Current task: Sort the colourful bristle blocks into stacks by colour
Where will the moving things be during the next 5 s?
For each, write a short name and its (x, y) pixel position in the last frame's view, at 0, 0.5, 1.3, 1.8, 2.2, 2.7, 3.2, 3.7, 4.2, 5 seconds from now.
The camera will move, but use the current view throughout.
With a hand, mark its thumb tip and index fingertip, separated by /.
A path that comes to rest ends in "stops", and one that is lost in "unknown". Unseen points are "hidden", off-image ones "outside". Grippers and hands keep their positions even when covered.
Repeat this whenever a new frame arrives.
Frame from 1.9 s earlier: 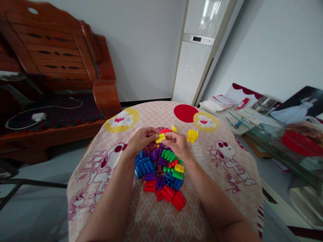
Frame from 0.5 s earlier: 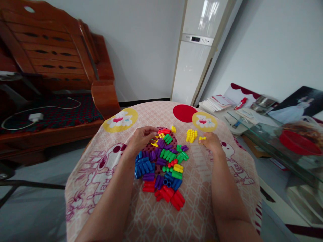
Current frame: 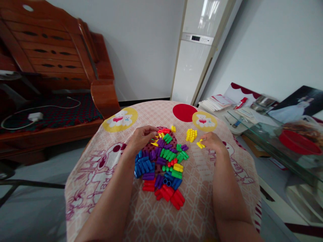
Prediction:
yellow bristle block: (200, 145) (198, 138) (197, 136) (196, 137) (196, 137) (196, 137) (196, 137) hidden hidden hidden
yellow bristle block: (154, 143) (154, 143) (154, 143) (154, 143) (155, 144) (163, 137) (167, 139) (181, 133) (185, 135) (185, 134)
yellow bristle block: hidden hidden hidden hidden hidden hidden hidden (156, 135) (156, 135) (174, 135)
left hand: (159, 133)/(158, 132) (159, 134)/(159, 133) (158, 133)/(157, 132) (153, 132)/(154, 131) (154, 143)/(157, 142) (164, 136)/(165, 135) (162, 138)/(166, 136) (178, 130)/(180, 128) (183, 131)/(184, 133) unknown
right hand: (202, 142)/(200, 141) (200, 134)/(198, 137) (200, 131)/(196, 136) (201, 129)/(198, 133) (196, 127)/(194, 132) (163, 142)/(159, 138) (200, 127)/(197, 128) (204, 134)/(202, 135) stops

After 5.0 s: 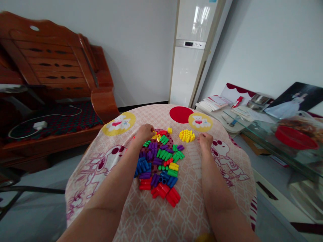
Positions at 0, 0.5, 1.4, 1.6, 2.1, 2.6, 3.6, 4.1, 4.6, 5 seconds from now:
yellow bristle block: (170, 136) (180, 136) (181, 136) hidden hidden hidden hidden hidden hidden hidden
yellow bristle block: (158, 138) (158, 138) (160, 134) (178, 137) (185, 137) hidden hidden hidden hidden hidden
yellow bristle block: (170, 130) (170, 130) (170, 130) (170, 130) (170, 130) (171, 129) (187, 139) hidden hidden hidden
yellow bristle block: (174, 166) (174, 166) (174, 166) (174, 166) (174, 166) (174, 166) (174, 166) (173, 155) (173, 136) (175, 132)

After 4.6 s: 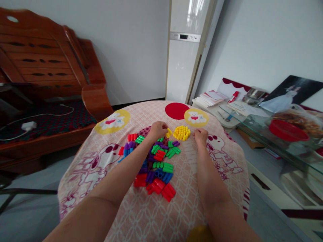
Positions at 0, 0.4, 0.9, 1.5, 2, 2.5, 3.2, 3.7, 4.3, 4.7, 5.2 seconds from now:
yellow bristle block: (168, 133) (171, 129) (174, 123) (172, 127) (176, 127) (175, 128) (175, 128) hidden hidden hidden hidden
left hand: (165, 131)/(168, 130) (170, 124)/(172, 123) (173, 124)/(175, 122) (168, 127)/(168, 125) (173, 126)/(172, 125) unknown
right hand: (195, 130)/(193, 131) (195, 130)/(193, 131) (195, 130)/(192, 132) (195, 130)/(193, 131) (195, 130)/(193, 131) (195, 130)/(192, 131) (195, 130)/(192, 131) (195, 131)/(193, 132) (196, 131)/(194, 131) (194, 126)/(192, 128) (127, 164)/(121, 159)

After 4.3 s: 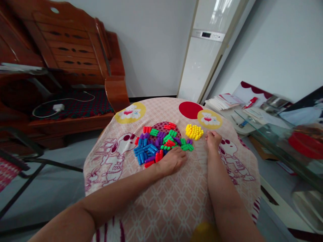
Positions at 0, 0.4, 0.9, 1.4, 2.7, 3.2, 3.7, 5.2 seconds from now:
blue bristle block: hidden hidden hidden hidden hidden (174, 130) (216, 130) (214, 135)
left hand: (184, 162)/(182, 164) (208, 192)/(205, 191) (206, 178)/(209, 181) (197, 152)/(200, 151) (146, 141)/(146, 139) (176, 128)/(171, 127) (165, 121)/(163, 120) (150, 127)/(151, 126)
right hand: (208, 132)/(206, 132) (208, 127)/(206, 128) (145, 153)/(139, 147) (177, 130)/(173, 124) (205, 122)/(201, 120) (176, 129)/(175, 125) (219, 130)/(217, 128) (146, 161)/(148, 162)

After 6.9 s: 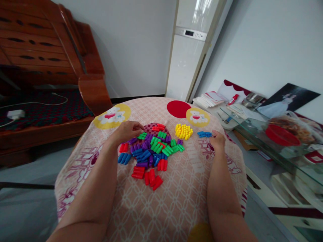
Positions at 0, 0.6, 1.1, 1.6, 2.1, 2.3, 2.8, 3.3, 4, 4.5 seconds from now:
left hand: (144, 132)/(144, 131) (145, 133)/(144, 131) (144, 133)/(145, 132) (145, 132)/(145, 132) (146, 133)/(146, 133) (147, 133)/(146, 133) (139, 131)/(140, 130) (138, 132)/(139, 130) (136, 147)/(143, 141) (151, 135)/(152, 133)
right hand: (210, 137)/(210, 131) (209, 135)/(210, 134) (208, 134)/(208, 135) (200, 132)/(204, 128) (203, 132)/(203, 131) (206, 132)/(207, 128) (205, 128)/(207, 123) (140, 172)/(134, 167) (158, 148)/(153, 142) (157, 141)/(155, 134)

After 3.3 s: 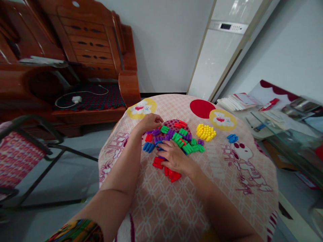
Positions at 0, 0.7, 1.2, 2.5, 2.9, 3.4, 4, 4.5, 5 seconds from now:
blue bristle block: hidden hidden (177, 133) (218, 125) (244, 142) (238, 141) (241, 140) (241, 140) hidden
blue bristle block: hidden hidden hidden hidden hidden hidden hidden (191, 127) (234, 133)
left hand: (163, 125)/(163, 124) (159, 139)/(165, 134) (175, 130)/(176, 128) (189, 129)/(187, 128) (179, 125)/(177, 124) (174, 127)/(174, 126) (175, 137)/(176, 136) (191, 130)/(188, 125) (190, 128)/(188, 126)
right hand: (161, 162)/(156, 156) (179, 144)/(175, 137) (180, 136)/(178, 130) (219, 126)/(217, 122) (249, 142)/(248, 138) (243, 140)/(241, 137) (200, 130)/(196, 129) (188, 132)/(186, 123) (232, 134)/(233, 130)

